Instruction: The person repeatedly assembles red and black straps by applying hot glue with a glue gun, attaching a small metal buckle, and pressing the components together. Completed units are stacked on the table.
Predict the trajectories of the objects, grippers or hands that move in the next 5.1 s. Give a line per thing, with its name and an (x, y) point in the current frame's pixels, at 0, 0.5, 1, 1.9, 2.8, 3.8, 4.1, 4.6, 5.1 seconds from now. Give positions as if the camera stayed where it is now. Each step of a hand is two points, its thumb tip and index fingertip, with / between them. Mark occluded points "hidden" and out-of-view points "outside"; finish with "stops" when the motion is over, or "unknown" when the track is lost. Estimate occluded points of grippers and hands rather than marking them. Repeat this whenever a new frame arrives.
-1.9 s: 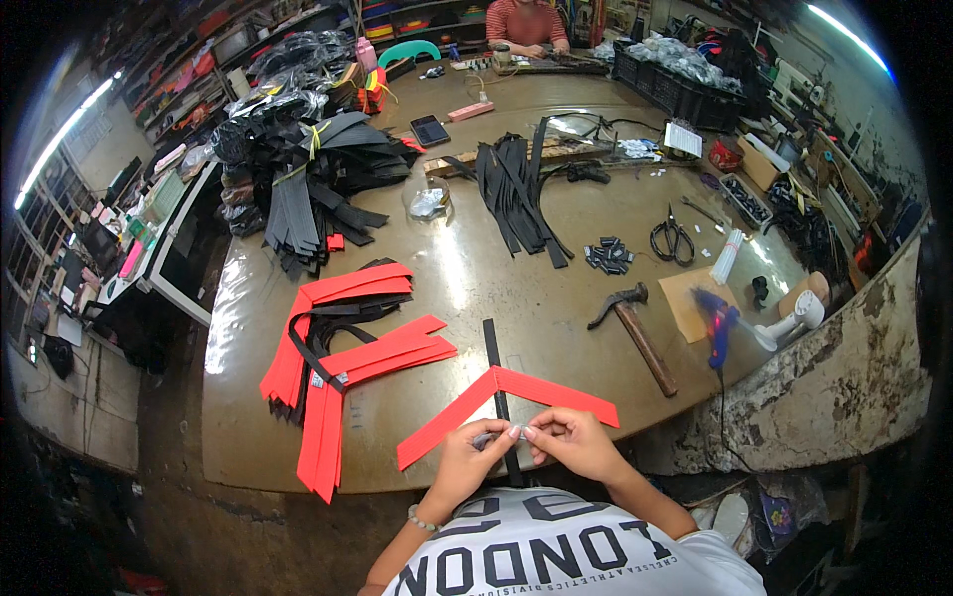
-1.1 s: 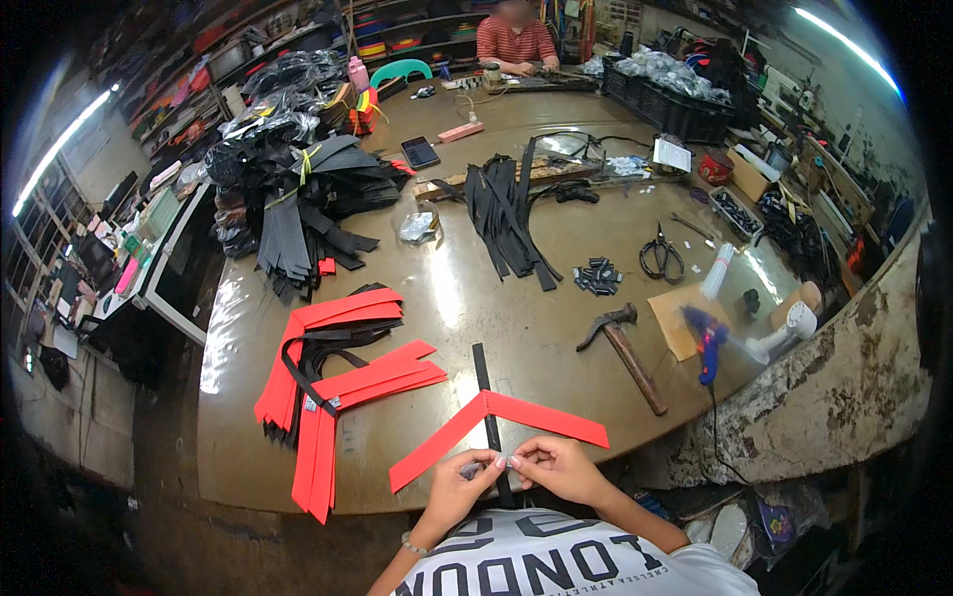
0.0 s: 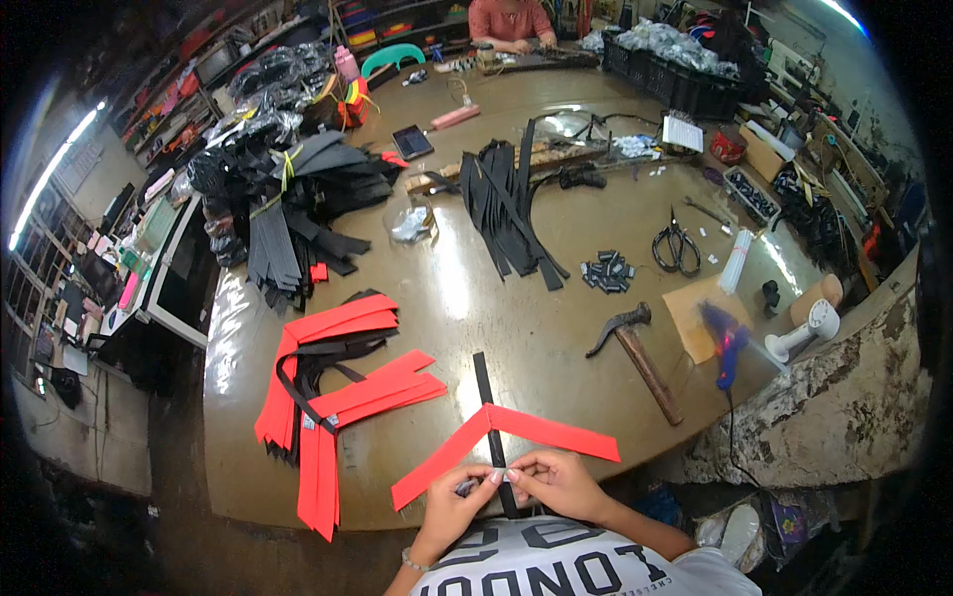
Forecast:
black webbing strip: (494, 438) (494, 438) (494, 438) (494, 438) (499, 405) (472, 376) stops
small silvery label: (505, 474) (507, 442) (498, 416) (497, 408) (503, 418) stops
wooden-handled hammer: (637, 356) (637, 356) (637, 356) (637, 356) (637, 356) (630, 326) (507, 416) (597, 363) (631, 360)
small gray lighter-like tool: (466, 486) (465, 460) (470, 427) (470, 438) hidden hidden (450, 444) hidden hidden
left hand: (496, 476)/(496, 474) (495, 450)/(495, 450) (489, 421)/(477, 422) (489, 436)/(484, 426) (493, 421)/(484, 408) (466, 441)/(462, 427) (461, 438)/(455, 426) (492, 421)/(475, 412) (476, 441)/(459, 419)
right hand: (509, 477)/(504, 474) (515, 451)/(513, 447) (503, 418)/(515, 422) (504, 414)/(516, 415) (500, 370)/(492, 366) (630, 343)/(633, 351) (519, 436)/(535, 430) (598, 380)/(611, 386) (633, 370)/(654, 369)

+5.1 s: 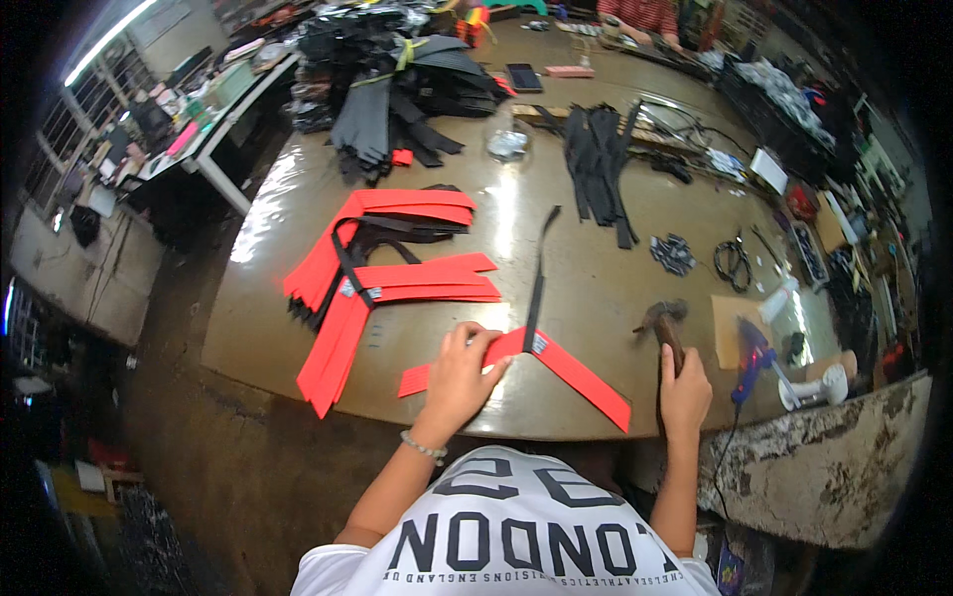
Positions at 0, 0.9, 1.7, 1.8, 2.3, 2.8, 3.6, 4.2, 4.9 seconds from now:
red V-shaped strap: (526, 341) (538, 343) (530, 338) (530, 339) (363, 238) (365, 290) hidden hidden hidden
black webbing strip: (538, 292) (553, 291) (554, 292) (551, 295) (361, 220) (350, 263) hidden hidden hidden
small silvery label: (539, 344) (547, 346) (543, 344) (543, 346) (377, 238) (375, 284) hidden hidden hidden
stack of assembled red and black straps: (359, 288) (359, 288) (359, 288) (359, 288) (359, 288) (360, 292) (355, 250) (267, 266) (272, 255)
small gray lighter-like tool: hidden hidden hidden hidden (328, 268) hidden hidden hidden (448, 347)
left hand: (506, 361)/(497, 335) (534, 347)/(543, 329) (512, 346)/(506, 328) (516, 351)/(506, 335) (346, 252)/(340, 254) (371, 316)/(345, 301) (357, 274)/(342, 255) (278, 275)/(262, 276) (477, 360)/(482, 338)
right hand: (667, 350)/(683, 359) (547, 348)/(557, 355) (569, 348)/(572, 350) (570, 348)/(571, 348) (616, 351)/(614, 353) (549, 280)/(531, 257) (554, 378)/(547, 365) (562, 355)/(558, 352) (632, 220)/(640, 218)

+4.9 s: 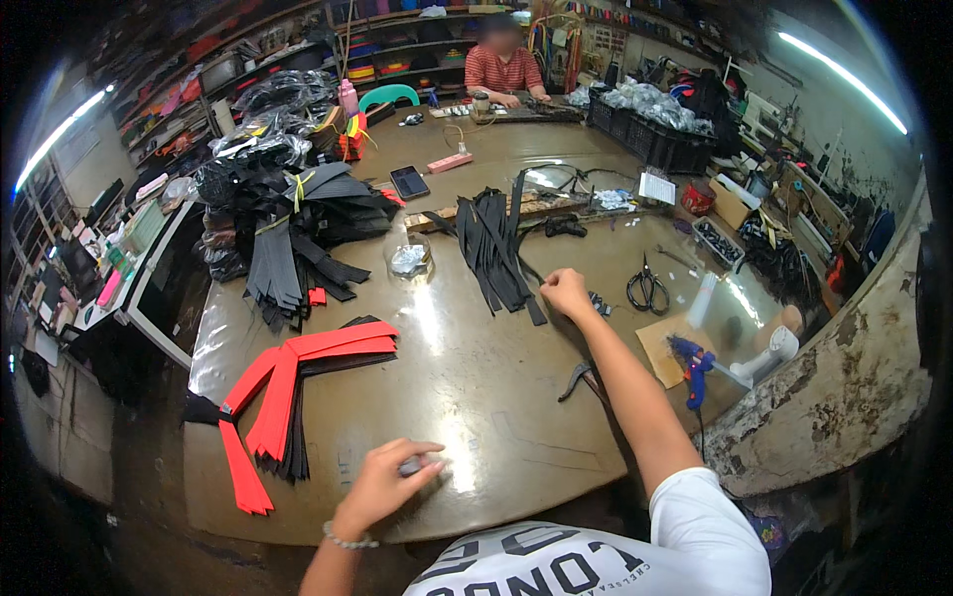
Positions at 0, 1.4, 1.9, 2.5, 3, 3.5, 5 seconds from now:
blue hot glue gun: (695, 362) (695, 362) (695, 362) (695, 362) (695, 363) (713, 354) (541, 419)
black webbing strip: (532, 271) (472, 403) (473, 412) (476, 410) (472, 408) (471, 407) (480, 420)
left hand: (441, 470)/(438, 450) (497, 519)/(491, 506) (498, 520)/(499, 511) (506, 520)/(506, 511) stops
right hand: (541, 290)/(548, 285) (457, 365)/(457, 347) (465, 379)/(461, 363) (466, 382)/(464, 366) (708, 381)/(726, 380) (705, 353)/(722, 346) (541, 436)/(542, 399)

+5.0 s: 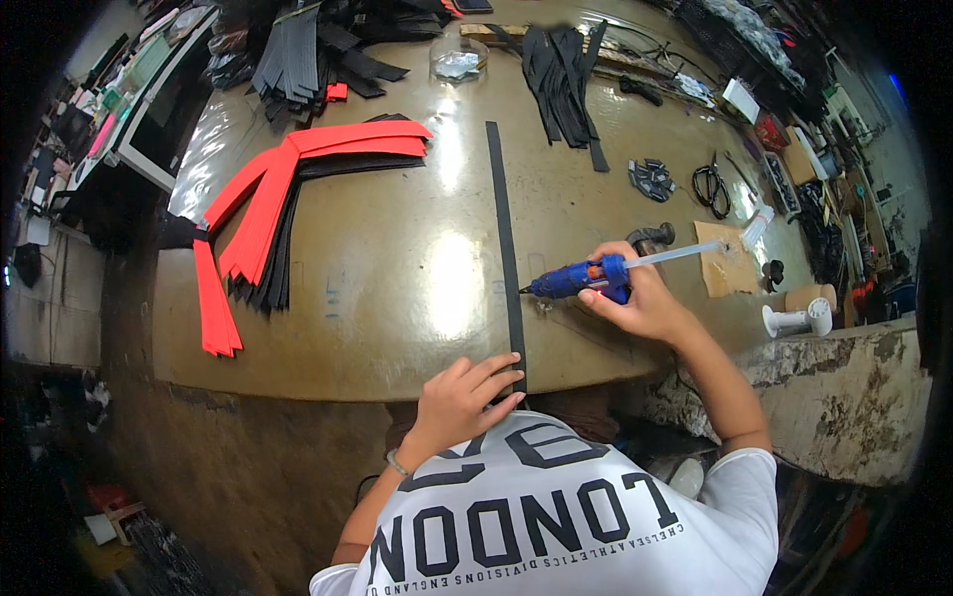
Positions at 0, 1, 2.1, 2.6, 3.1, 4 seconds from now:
blue hot glue gun: (587, 279) (755, 272) (756, 282) (756, 282) (756, 282) (570, 245)
red V-shaped strap: hidden (284, 149) (509, 268) (509, 276) stops
small gray lighter-like tool: hidden (355, 293) (457, 285) hidden hidden hidden
left hand: (515, 393)/(513, 378) (388, 276)/(367, 257) (487, 272)/(476, 274) (490, 282)/(472, 283) (481, 292)/(496, 275) (491, 291)/(491, 280)
right hand: (582, 300)/(592, 256) (748, 269)/(756, 274) (526, 270)/(528, 252) (525, 283)/(526, 266) (624, 275)/(642, 258) (569, 267)/(585, 234)

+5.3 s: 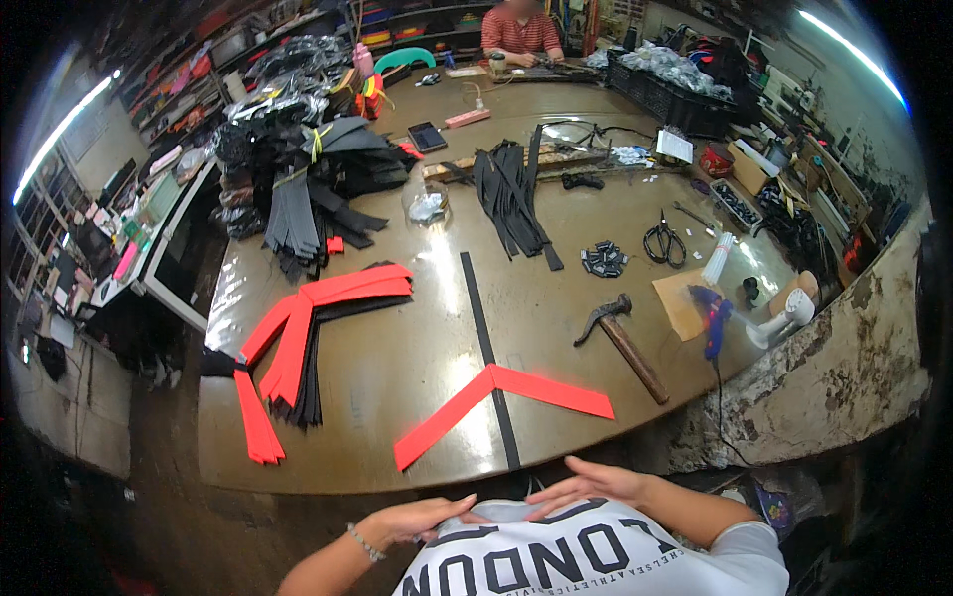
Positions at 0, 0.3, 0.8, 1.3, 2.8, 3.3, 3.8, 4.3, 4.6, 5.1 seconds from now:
black webbing strip: (487, 355) (487, 355) (487, 355) (487, 355) (487, 355) (487, 355) (487, 355) (498, 373) (499, 373) (494, 345)
red V-shaped strap: (493, 377) (493, 377) (492, 378) (495, 379) (504, 394) stops
small silvery label: hidden hidden (586, 257) (615, 249) (534, 391) (509, 399) (508, 396) (506, 400) hidden hidden
small gray lighter-like tool: hidden hidden (456, 413) (470, 416) (482, 430) (483, 432) (482, 427) (481, 421) (475, 410) (475, 405)
left hand: (470, 498)/(485, 528) (443, 506)/(462, 528) (469, 398)/(467, 391) (482, 405)/(478, 391) (491, 419)/(486, 405) (492, 419)/(488, 405) (501, 481)/(506, 462) (494, 419)/(494, 407) (494, 410)/(488, 399) (506, 409)/(485, 393)
right hand: (565, 461)/(527, 504) (579, 466)/(553, 501) (587, 266)/(592, 261) (614, 249)/(617, 246) (538, 394)/(534, 385) (516, 400)/(517, 392) (511, 398)/(512, 391) (510, 400)/(509, 391) (509, 399)/(509, 392) (492, 375)/(495, 366)

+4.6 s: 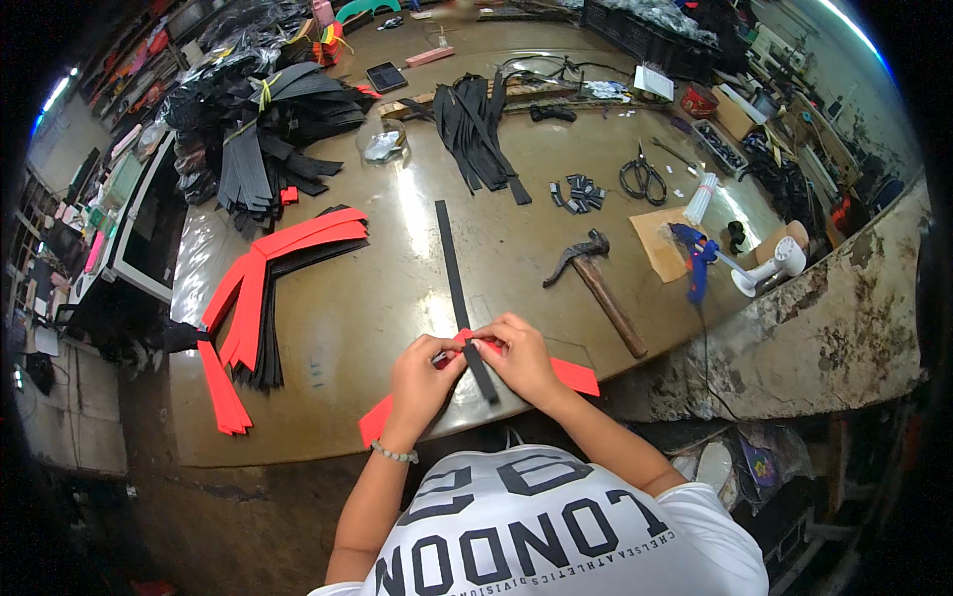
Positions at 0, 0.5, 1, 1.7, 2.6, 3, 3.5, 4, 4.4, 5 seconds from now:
wooden-handled hammer: (602, 289) (602, 289) (602, 289) (602, 289) (602, 289) (581, 277) (526, 333) (608, 263) stops
black webbing strip: (462, 317) (456, 287) (455, 282) (456, 287) (456, 286) (456, 287) (456, 287) (469, 270) (464, 308) (461, 363)
red V-shaped strap: (466, 341) (467, 345) (466, 342) (468, 343) (470, 343) (469, 347) (469, 344) (450, 311) (476, 365) (457, 345)
small gray lighter-like tool: (441, 359) (441, 354) hidden hidden hidden (428, 379) (439, 377) (444, 364) (435, 362) (436, 352)
left hand: (461, 358)/(453, 346) (474, 356)/(451, 339) (470, 352)/(463, 330) (471, 360)/(467, 333) (473, 357)/(471, 331) (438, 365)/(435, 355) (452, 369)/(439, 357) (456, 344)/(454, 347) (460, 353)/(457, 349) (447, 341)/(440, 333)
right hand: (477, 346)/(477, 338) (458, 320)/(461, 309) (502, 363)/(474, 350) (511, 366)/(480, 349) (518, 364)/(489, 350) (577, 298)/(589, 301) (526, 344)/(549, 341) (456, 318)/(444, 328) (467, 355)/(468, 362) (464, 329)/(443, 299)

